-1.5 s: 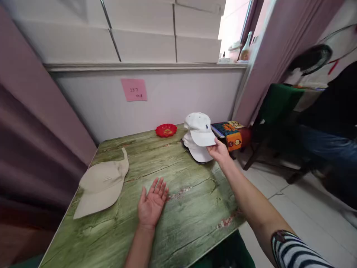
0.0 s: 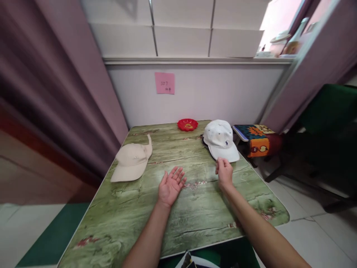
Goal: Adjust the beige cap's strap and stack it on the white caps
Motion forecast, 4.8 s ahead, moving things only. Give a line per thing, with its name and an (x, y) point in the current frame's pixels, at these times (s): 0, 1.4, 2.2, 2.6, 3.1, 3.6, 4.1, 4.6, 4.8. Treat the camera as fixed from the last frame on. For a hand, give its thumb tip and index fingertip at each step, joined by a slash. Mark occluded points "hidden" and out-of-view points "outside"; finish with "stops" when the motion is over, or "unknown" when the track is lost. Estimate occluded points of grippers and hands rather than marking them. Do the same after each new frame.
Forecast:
beige baseball cap: (132, 161) (132, 161) (173, 161) (174, 156) (186, 156) (179, 170) (180, 160) (174, 165) (174, 165)
right hand: (220, 158)/(218, 163) (191, 159)/(190, 161) (191, 159)/(189, 162) (186, 166)/(184, 162) (187, 167)/(189, 156) unknown

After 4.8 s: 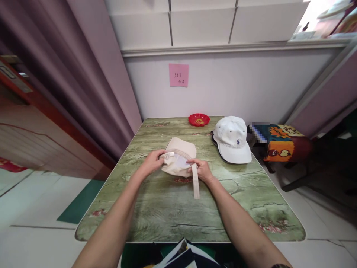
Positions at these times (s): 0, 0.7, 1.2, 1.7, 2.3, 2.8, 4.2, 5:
left hand: (165, 160)/(171, 156) (173, 162)/(174, 157) (172, 152)/(175, 149) (173, 150)/(171, 146) (175, 149)/(172, 146) (176, 149)/(173, 148) (176, 151)/(175, 151) (171, 151)/(167, 152)
right hand: (187, 168)/(187, 165) (194, 157)/(190, 156) (186, 145)/(183, 144) (182, 146)/(183, 153) (186, 144)/(186, 147) (183, 151)/(183, 154) (180, 156)/(181, 154) (179, 152)/(178, 151)

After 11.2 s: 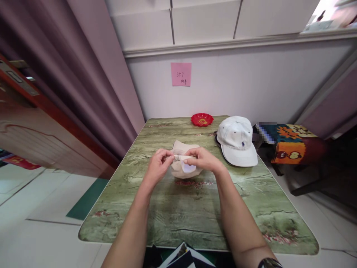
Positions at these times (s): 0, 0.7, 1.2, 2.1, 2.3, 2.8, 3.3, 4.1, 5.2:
left hand: (174, 156)/(174, 157) (177, 160)/(176, 164) (173, 160)/(171, 163) (176, 161)/(174, 162) (179, 163)/(174, 155) (179, 159)/(170, 157) (180, 159)/(173, 161) (178, 157)/(171, 159) (180, 161)/(177, 159)

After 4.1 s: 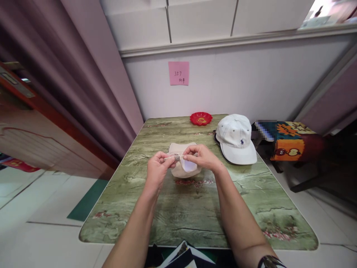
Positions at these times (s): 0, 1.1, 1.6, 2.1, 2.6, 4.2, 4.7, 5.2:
beige baseball cap: (184, 161) (183, 161) (184, 161) (184, 160) (183, 160) (169, 156) (177, 145) (184, 134)
left hand: (178, 157)/(171, 159) (180, 160)/(176, 159) (180, 159)/(177, 159) (176, 156)/(173, 153) (174, 161)/(173, 161) (153, 132)/(166, 134) unknown
right hand: (183, 158)/(184, 160) (182, 160)/(183, 162) (179, 162)/(181, 159) (181, 157)/(183, 159) (185, 161)/(186, 163) (192, 129)/(188, 130) (196, 140)/(181, 146) (206, 139)/(205, 137)

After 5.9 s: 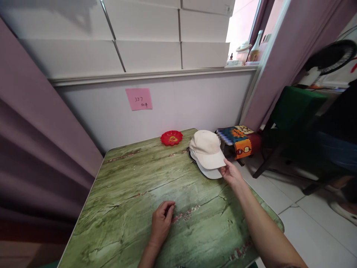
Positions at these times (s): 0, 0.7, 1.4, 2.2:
right hand: (223, 161)/(225, 161) (223, 157)/(236, 152) (203, 163)/(220, 153) (188, 201)/(188, 200)

